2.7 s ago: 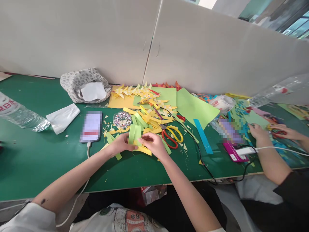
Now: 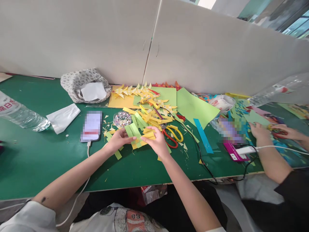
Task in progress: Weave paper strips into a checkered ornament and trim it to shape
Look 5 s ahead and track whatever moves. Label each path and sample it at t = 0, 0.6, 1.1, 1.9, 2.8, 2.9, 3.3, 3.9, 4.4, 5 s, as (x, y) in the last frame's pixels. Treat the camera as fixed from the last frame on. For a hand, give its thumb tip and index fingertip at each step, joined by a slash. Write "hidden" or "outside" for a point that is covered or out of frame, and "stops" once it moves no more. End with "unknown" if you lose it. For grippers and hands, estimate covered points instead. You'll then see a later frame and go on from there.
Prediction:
green and yellow woven paper piece: (137, 137) (138, 142) (140, 143) (138, 143) stops
folded yellow paper strip: hidden hidden hidden (147, 126) (135, 139) (135, 140) (139, 138) (135, 141) (137, 141) (141, 141)
left hand: (137, 138)/(136, 131) (116, 144)/(114, 142) (137, 153)/(139, 148) (133, 134)/(132, 136) (136, 141)/(135, 140) (136, 140)/(134, 141) (133, 140)/(133, 140) (134, 147)/(132, 142) (135, 147)/(131, 142) (135, 147)/(134, 140)
right hand: (143, 138)/(147, 128) (147, 140)/(147, 134) (156, 133)/(150, 130) (151, 129)/(144, 125) (138, 141)/(133, 141) (138, 141)/(133, 139) (142, 139)/(139, 135) (141, 141)/(134, 134) (142, 141)/(136, 139) (139, 146)/(138, 142)

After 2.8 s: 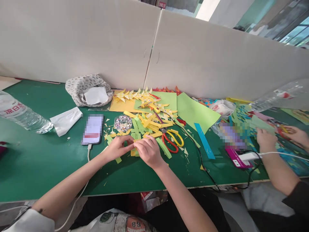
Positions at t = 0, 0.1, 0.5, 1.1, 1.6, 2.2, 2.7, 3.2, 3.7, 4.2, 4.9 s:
folded yellow paper strip: (135, 143) (135, 144) (139, 142) (135, 145) (137, 145) (141, 145) (139, 143) (143, 133) (144, 140) (147, 130) (134, 141)
left hand: (136, 144)/(135, 144) (136, 143)/(134, 145) (133, 143)/(134, 144) (134, 151)/(132, 146) (135, 151)/(131, 145) (135, 151)/(134, 144) (135, 151)/(138, 150) (135, 151)/(138, 148) (135, 151)/(141, 144) (134, 151)/(138, 149) (130, 142)/(132, 140)
right hand: (138, 145)/(133, 144) (138, 145)/(133, 143) (142, 143)/(139, 139) (141, 145)/(134, 138) (142, 145)/(136, 142) (139, 150)/(138, 146) (144, 143)/(137, 137) (147, 137)/(142, 130) (148, 143)/(142, 138) (151, 134)/(150, 139) (142, 140)/(142, 141)

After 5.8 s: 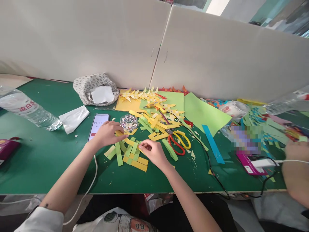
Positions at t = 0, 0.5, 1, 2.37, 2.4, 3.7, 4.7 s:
green and yellow woven paper piece: (133, 155) (134, 157) (138, 155) (141, 159) (141, 159) (141, 153) (142, 147)
folded yellow paper strip: (129, 142) (128, 148) (132, 146) (137, 146) (137, 146) (140, 142) (145, 163)
left hand: (127, 135)/(123, 135) (129, 156)/(126, 147) (134, 152)/(132, 144) (136, 156)/(134, 150) (137, 155)/(135, 149) (142, 150)/(139, 142) (133, 138)/(137, 129)
right hand: (140, 146)/(140, 148) (139, 153)/(141, 154) (142, 152)/(145, 153) (142, 157)/(141, 136) (142, 157)/(141, 136) (141, 155)/(144, 134) (152, 141)/(152, 136)

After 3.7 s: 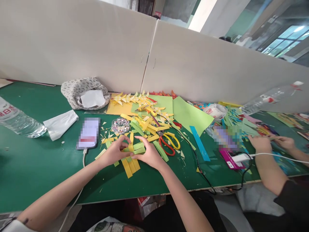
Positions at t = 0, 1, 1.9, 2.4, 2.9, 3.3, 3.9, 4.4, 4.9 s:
green and yellow woven paper piece: (132, 156) (133, 149) (131, 149) (132, 149) (132, 149) (133, 150) (134, 150) (132, 149) (129, 149)
folded yellow paper strip: (131, 144) (136, 165) stops
left hand: (133, 153)/(130, 145) (124, 141)/(127, 132) (122, 149)/(123, 146) (123, 145)/(125, 142) (128, 157)/(125, 144) (130, 151)/(130, 148) (131, 153)/(133, 153) (131, 154)/(132, 153) (129, 159)/(132, 151)
right hand: (133, 157)/(136, 137) (143, 143)/(144, 138) (136, 151)/(137, 149) (136, 149)/(138, 147) (133, 154)/(135, 144) (142, 151)/(145, 151) (142, 155)/(146, 157) (136, 156)/(141, 157) (132, 165)/(130, 150)

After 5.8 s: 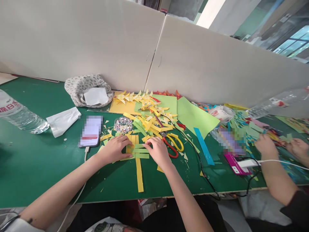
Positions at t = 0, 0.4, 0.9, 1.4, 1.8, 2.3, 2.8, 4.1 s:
folded yellow paper strip: (139, 166) (139, 166) (139, 166) (139, 166) (139, 167) (140, 148) (138, 148) (138, 146)
right hand: (144, 144)/(147, 147) (145, 143)/(145, 146) (142, 144)/(139, 142) (131, 155)/(130, 143) (149, 166)/(142, 165) (139, 153)/(142, 146) (138, 154)/(138, 147) (141, 153)/(140, 148)

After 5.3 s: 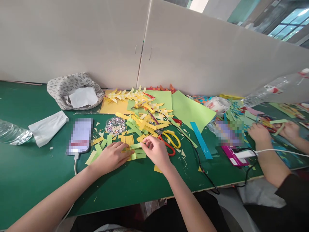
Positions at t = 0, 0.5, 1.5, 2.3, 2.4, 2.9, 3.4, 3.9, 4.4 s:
green and yellow woven paper piece: (132, 150) (131, 150) (132, 147) (131, 145) (131, 146) (127, 155) (126, 157) (129, 161) (132, 153)
folded yellow paper strip: (132, 141) (131, 142) (134, 141) (132, 152) (132, 153) (126, 165) (126, 167) (130, 171) (136, 162)
left hand: (128, 156)/(134, 152) (129, 156)/(133, 153) (127, 159)/(134, 158) (126, 148)/(126, 135) (127, 149)/(126, 137) (128, 151)/(128, 144) (128, 147)/(128, 147) (129, 150)/(130, 149) (123, 143)/(127, 141)
right hand: (142, 144)/(143, 145) (137, 149)/(139, 150) (136, 157)/(137, 156) (140, 140)/(140, 139) (140, 141)/(139, 140) (132, 150)/(135, 150) (132, 149)/(134, 150) (133, 152)/(136, 153) (138, 143)/(140, 143)

